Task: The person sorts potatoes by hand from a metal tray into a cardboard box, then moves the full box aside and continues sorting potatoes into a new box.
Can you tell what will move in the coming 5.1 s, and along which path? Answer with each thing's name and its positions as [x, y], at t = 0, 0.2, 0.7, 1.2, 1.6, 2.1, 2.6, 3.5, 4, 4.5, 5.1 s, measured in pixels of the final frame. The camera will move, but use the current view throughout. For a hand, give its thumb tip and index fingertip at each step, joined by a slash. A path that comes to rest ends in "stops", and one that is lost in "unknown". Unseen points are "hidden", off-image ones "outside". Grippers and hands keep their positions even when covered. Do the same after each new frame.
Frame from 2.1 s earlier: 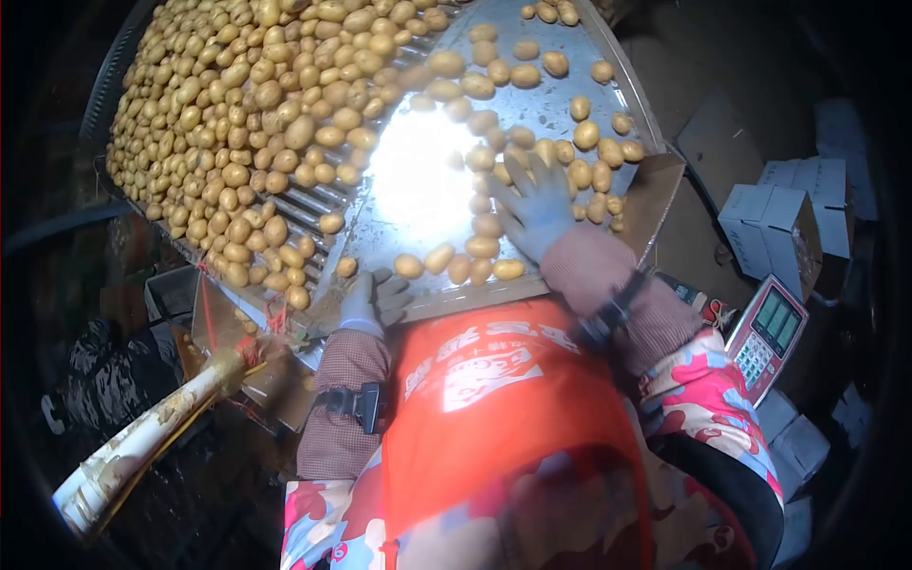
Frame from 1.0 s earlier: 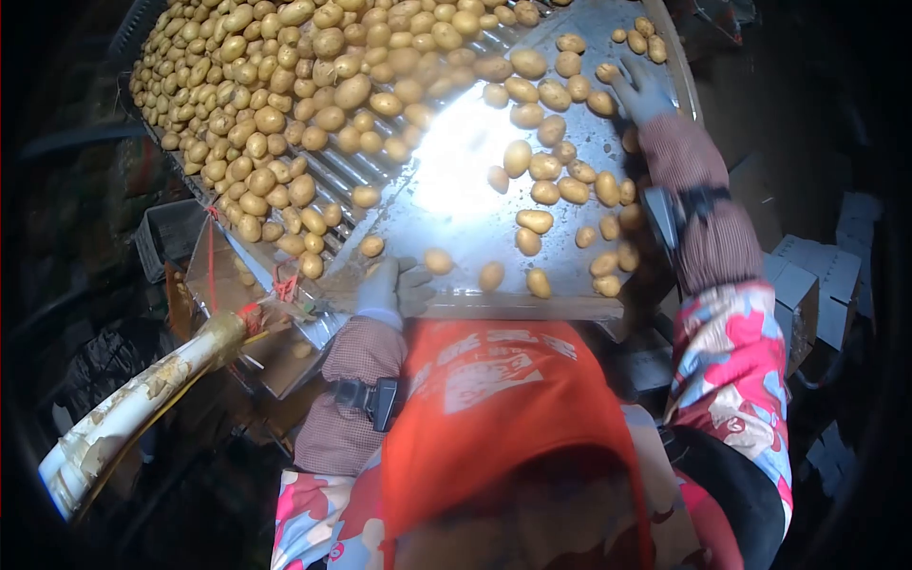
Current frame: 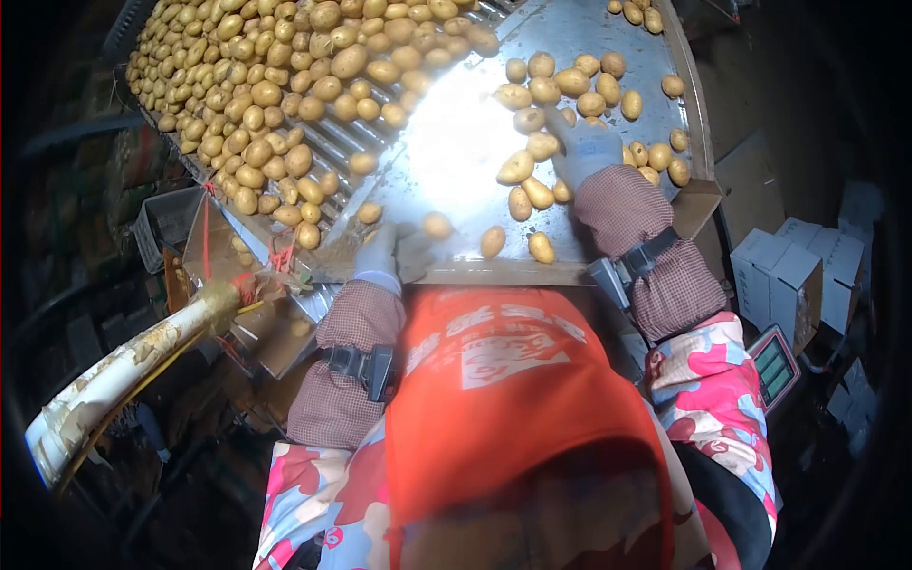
small yellow potato: hidden hidden [430, 274] [396, 260] [393, 260] [396, 259] [401, 262] hidden hidden hidden hidden
left hand: [395, 227]/[413, 229] [398, 226]/[414, 229] [425, 249]/[449, 251] [395, 217]/[414, 226] [396, 220]/[415, 225] [399, 221]/[416, 228] [410, 219]/[417, 221] [528, 213]/[529, 186] [466, 126]/[459, 92] [539, 216]/[552, 190] [535, 248]/[546, 217]
right hand: [561, 147]/[550, 110] [569, 148]/[565, 106] [554, 254]/[546, 229] [642, 101]/[648, 84] [570, 199]/[575, 162] [511, 252]/[495, 229] [646, 150]/[648, 127] [650, 160]/[650, 146] [637, 182]/[644, 158] [635, 163]/[641, 141] [555, 236]/[564, 208]

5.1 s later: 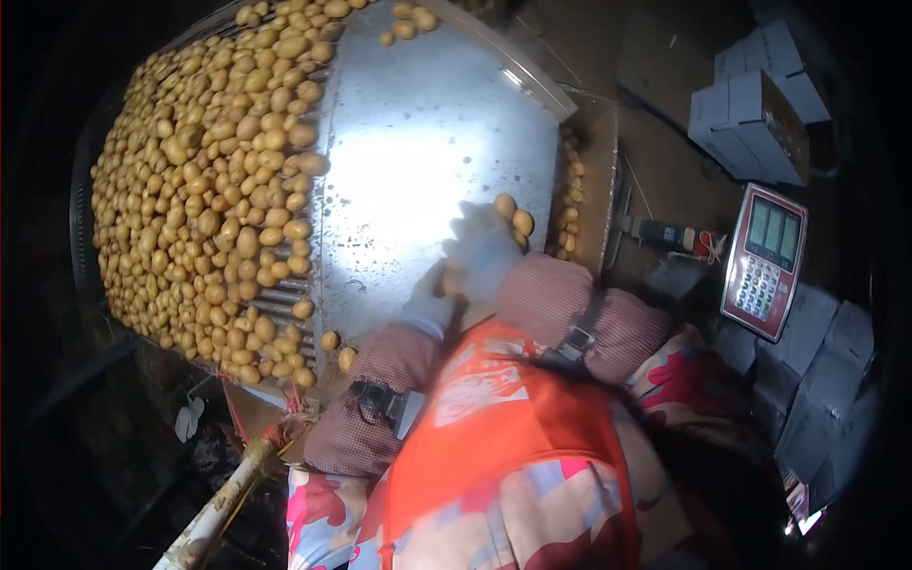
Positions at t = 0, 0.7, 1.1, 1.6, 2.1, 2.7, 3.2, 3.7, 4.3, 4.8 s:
oblong yellow potato: [302, 308] [302, 308] [302, 308] [302, 308] [302, 308] [302, 308] [302, 308] [302, 308] [302, 308] [298, 275]
left hand: [462, 291]/[456, 259] [400, 282]/[401, 262] [319, 366]/[304, 356] [314, 362]/[302, 352] [309, 367]/[289, 358] [306, 376]/[287, 370] [311, 474]/[306, 467] [325, 447]/[326, 433] [266, 343]/[252, 353] [287, 259]/[280, 261]
right hand: [464, 274]/[457, 246] [518, 201]/[513, 162] [377, 277]/[362, 242] [353, 172]/[350, 146] [388, 259]/[377, 234] [417, 328]/[389, 343] [386, 345]/[365, 360] [329, 366]/[317, 374] [319, 307]/[298, 309] [515, 132]/[518, 106]

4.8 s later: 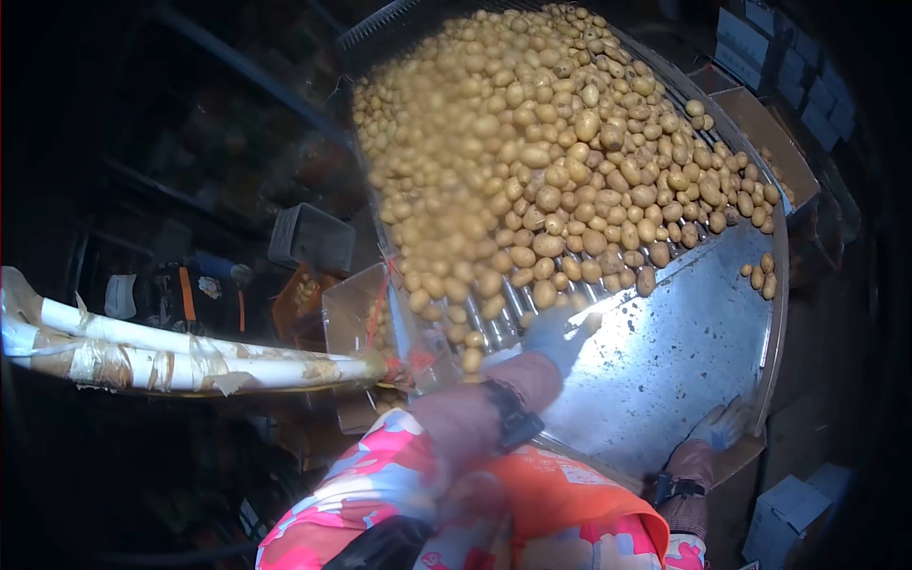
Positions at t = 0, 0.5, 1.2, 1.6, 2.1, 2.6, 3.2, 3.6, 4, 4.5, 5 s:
oblong yellow potato: [578, 325] [624, 323] [679, 360] [679, 360] [679, 360] hidden hidden hidden hidden hidden hidden
left hand: [585, 319]/[570, 304] [451, 195]/[438, 180] [456, 192]/[445, 197] [535, 239]/[525, 235] [471, 192]/[478, 192] [499, 195]/[499, 179] [627, 229]/[624, 208] [680, 314]/[685, 276] [564, 243]/[544, 210] [579, 407]/[596, 375] [515, 368]/[490, 339]

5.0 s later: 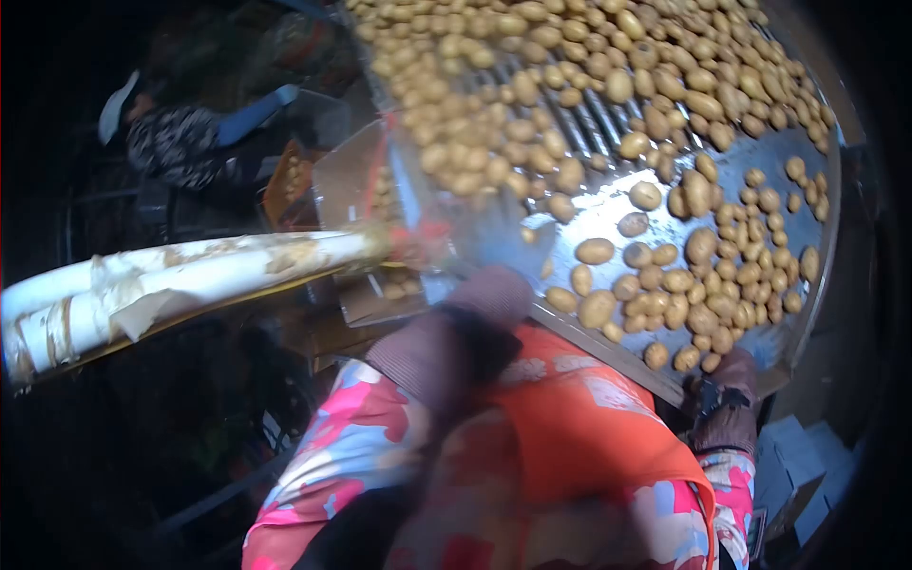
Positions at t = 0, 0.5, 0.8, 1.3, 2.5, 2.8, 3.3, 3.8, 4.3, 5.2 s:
long brownish potato: hidden hidden hidden hidden hidden hidden hidden [546, 340] [558, 341] [417, 375]
oval tan potato: hidden hidden hidden hidden hidden hidden hidden hidden [576, 306] [408, 343]
left hand: [556, 238]/[523, 201] [517, 143]/[499, 132] [611, 224]/[610, 208] [669, 291]/[696, 285] [559, 265]/[569, 260] [558, 262]/[567, 256] [562, 269]/[571, 256] [560, 303]/[577, 294] [572, 298]/[595, 293] [394, 342]/[412, 326]
right hand: [764, 319]/[780, 315] [762, 322]/[782, 317] [762, 325]/[779, 319] [763, 319]/[781, 314] [730, 315]/[745, 288] [717, 287]/[726, 267] [809, 266]/[815, 245] [664, 262]/[650, 236] [646, 278]/[638, 249] [563, 317]/[551, 287]

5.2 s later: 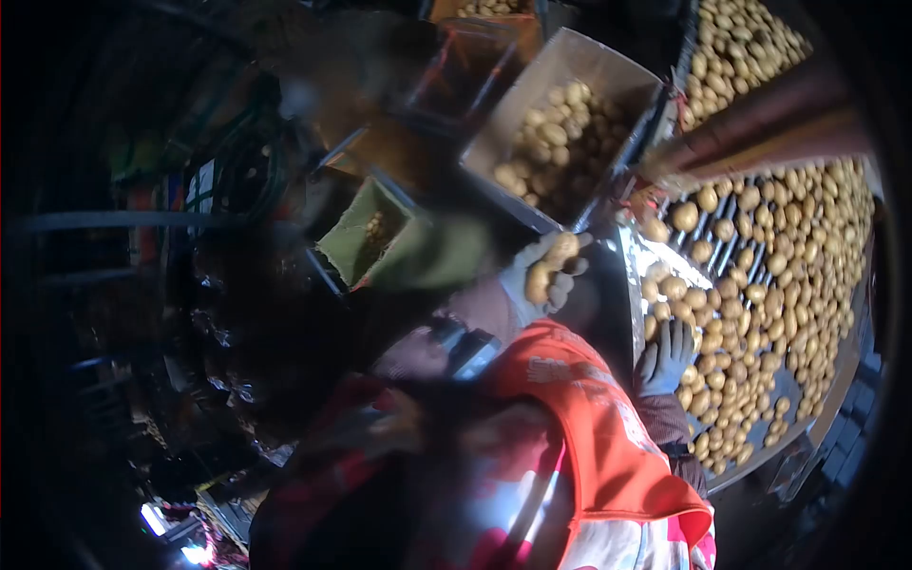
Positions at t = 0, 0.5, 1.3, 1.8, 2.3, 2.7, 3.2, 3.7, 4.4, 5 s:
large round yellow potato: hidden hidden [657, 352] [668, 352] [649, 336] [603, 309] [616, 329] [632, 360] [635, 340] [456, 266]
round speckled potato: hidden hidden hidden hidden hidden [637, 309] [652, 331] [667, 352] [671, 331] [475, 234]
large speckled potato: hidden hidden hidden hidden hidden hidden [717, 384] [701, 378] [669, 365] [499, 258]
left hand: [555, 237]/[579, 240] [342, 111]/[337, 114] [644, 342]/[641, 340] [686, 336]/[681, 355] [674, 317]/[679, 334] [641, 292]/[650, 300] [661, 315]/[664, 320] [674, 359]/[679, 362] [673, 311]/[687, 327] [481, 198]/[513, 188]
right hand: [656, 344]/[667, 319] [654, 342]/[665, 317] [658, 364]/[672, 341] [681, 374]/[698, 351] [709, 350]/[725, 331] [674, 367]/[690, 347] [718, 384]/[718, 379] [765, 356]/[782, 352] [689, 388]/[701, 378] [611, 206]/[564, 206]

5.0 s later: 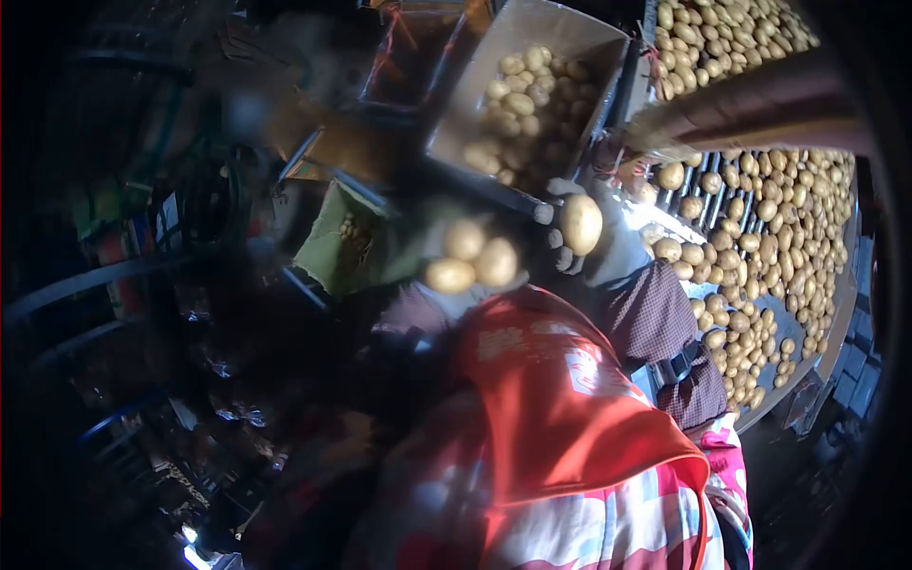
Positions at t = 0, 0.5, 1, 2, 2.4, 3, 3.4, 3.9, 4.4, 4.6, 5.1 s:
large oval yellow potato: [580, 224] [566, 228] [433, 49] hidden hidden hidden hidden hidden hidden hidden hidden
left hand: [465, 199]/[499, 182] [436, 124]/[451, 126] [429, 71]/[425, 70] [513, 112]/[511, 99] [510, 97]/[507, 83] [515, 114]/[509, 105] [458, 110]/[465, 108] [345, 216]/[344, 209] [599, 276]/[616, 276] [620, 285]/[636, 280] [675, 286]/[697, 258]
right hand: [603, 183]/[553, 189] [580, 199]/[552, 193] [673, 310]/[675, 293] [666, 296]/[697, 282] [671, 279]/[698, 273] [669, 294]/[694, 289] [666, 279]/[694, 271] [668, 287]/[698, 280] [673, 298]/[702, 291] [674, 296]/[701, 288] [673, 367]/[702, 358]

